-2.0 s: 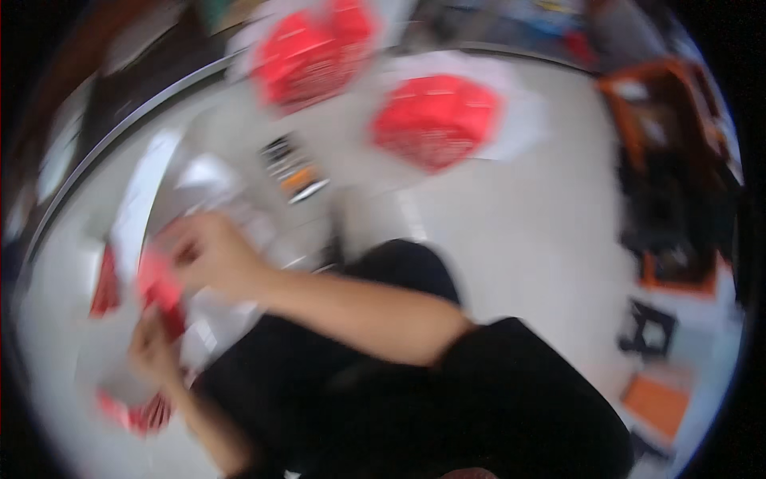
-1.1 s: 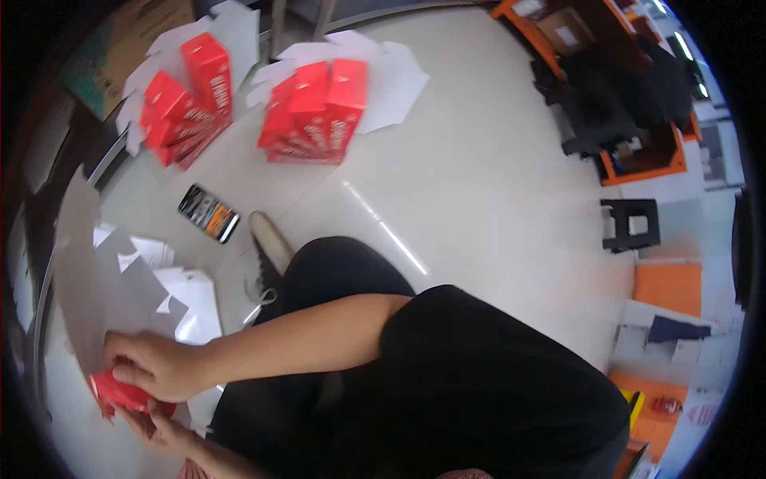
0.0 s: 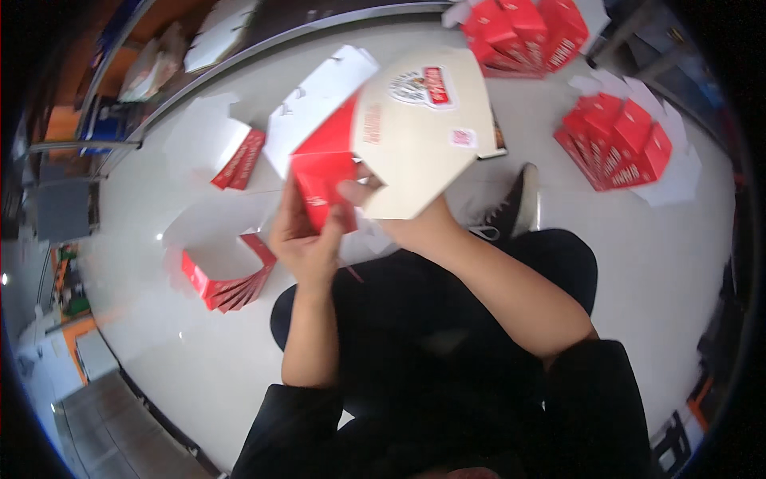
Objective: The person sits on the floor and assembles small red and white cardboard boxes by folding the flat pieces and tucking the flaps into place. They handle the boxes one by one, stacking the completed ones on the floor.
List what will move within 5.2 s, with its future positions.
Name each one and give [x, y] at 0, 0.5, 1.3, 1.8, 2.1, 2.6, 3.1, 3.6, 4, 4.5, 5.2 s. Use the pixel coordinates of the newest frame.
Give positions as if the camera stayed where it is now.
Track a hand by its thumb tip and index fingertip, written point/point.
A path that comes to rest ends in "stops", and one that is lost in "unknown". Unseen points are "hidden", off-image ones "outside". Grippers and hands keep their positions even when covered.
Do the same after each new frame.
red and white cardboard box: [377, 144] [279, 118] [361, 128] [276, 132] [290, 135] [349, 178] [353, 156] [342, 147] [358, 153] [341, 151] [363, 160]
left hand: [340, 201]/[291, 163] [277, 194]/[245, 171] [338, 199]/[294, 155] [260, 189]/[255, 170] [216, 199]/[237, 163] [337, 194]/[309, 167] [340, 184]/[311, 160] [325, 192]/[290, 170] [345, 197]/[303, 148] [296, 187]/[243, 161] [331, 207]/[303, 151]
right hand: [346, 184]/[363, 182] [342, 235]/[345, 204] [354, 201]/[352, 188] [373, 199]/[354, 177] [378, 186]/[375, 172] [365, 157]/[365, 152] [356, 161]/[368, 167] [347, 183]/[371, 146] [343, 198]/[362, 183] [354, 209]/[355, 198] [350, 207]/[350, 175]

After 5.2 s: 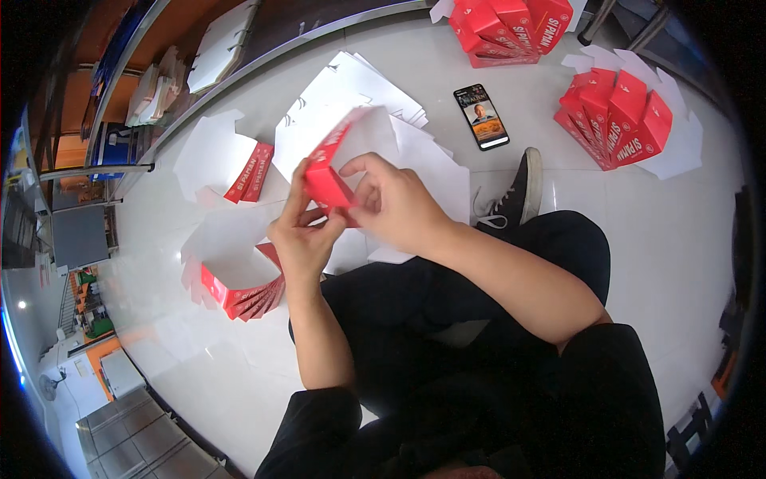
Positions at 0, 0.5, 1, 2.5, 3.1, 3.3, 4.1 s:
red and white cardboard box: [365, 162] [358, 155] [234, 69] [225, 160] stops
red and white cardboard box: [335, 102] [335, 102] [335, 102] [376, 170] [378, 124] [348, 150] [351, 190]
left hand: [338, 210]/[305, 159] [358, 203]/[318, 154] [269, 221]/[301, 220] [361, 196]/[328, 175] [328, 174]/[323, 157] [341, 179]/[349, 167] [330, 181]/[336, 188]
right hand: [356, 208]/[352, 178] [366, 185]/[367, 162] [258, 112]/[265, 104] [389, 175]/[392, 176] [396, 128]/[388, 121] [375, 152]/[367, 145] [363, 179]/[363, 171]

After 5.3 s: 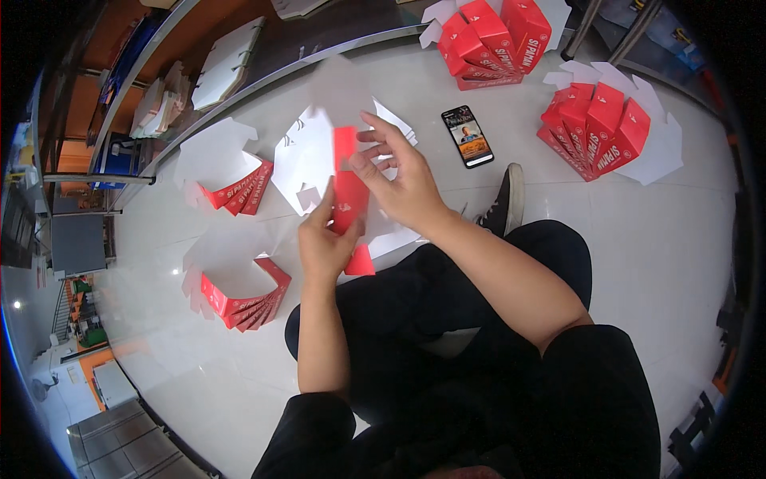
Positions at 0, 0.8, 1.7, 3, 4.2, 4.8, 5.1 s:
red and white cardboard box: [349, 186] [367, 177] [361, 163] [348, 149] [316, 172] [366, 208] [367, 209]
left hand: [361, 217]/[334, 181] [339, 207]/[308, 179] [339, 207]/[279, 178] [340, 203]/[312, 178] [271, 197]/[277, 186] [345, 203]/[327, 182] [343, 199]/[325, 192]
right hand: [356, 160]/[364, 127] [346, 202]/[346, 183] [349, 186]/[351, 157] [357, 205]/[349, 193] [405, 190]/[388, 175] [355, 180]/[358, 178] [362, 163]/[365, 162]

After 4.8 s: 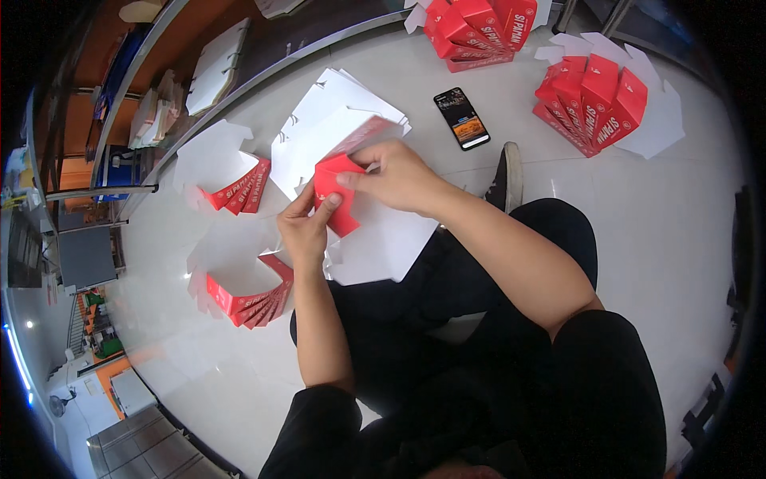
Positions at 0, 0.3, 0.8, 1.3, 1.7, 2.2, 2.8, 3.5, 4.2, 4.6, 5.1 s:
red and white cardboard box: [359, 198] [356, 199] [346, 196] [343, 182] [339, 204] [344, 188] [337, 154] [334, 165] [327, 156] [157, 246] [186, 179]
left hand: [338, 194]/[319, 175] [336, 190]/[318, 185] [320, 188]/[316, 183] [331, 189]/[313, 176] [326, 198]/[297, 182] [326, 195]/[299, 180] [316, 201]/[275, 171] [299, 192]/[260, 184] [331, 204]/[310, 171] [335, 187]/[298, 159] [291, 200]/[259, 179]
right hand: [344, 170]/[348, 168] [348, 152]/[353, 152] [345, 167]/[353, 166] [347, 156]/[352, 153] [342, 161]/[346, 143] [339, 189]/[352, 187] [351, 208]/[352, 194] [352, 216]/[353, 211] [344, 198]/[347, 178] [340, 147]/[340, 141] [255, 158]/[251, 156]

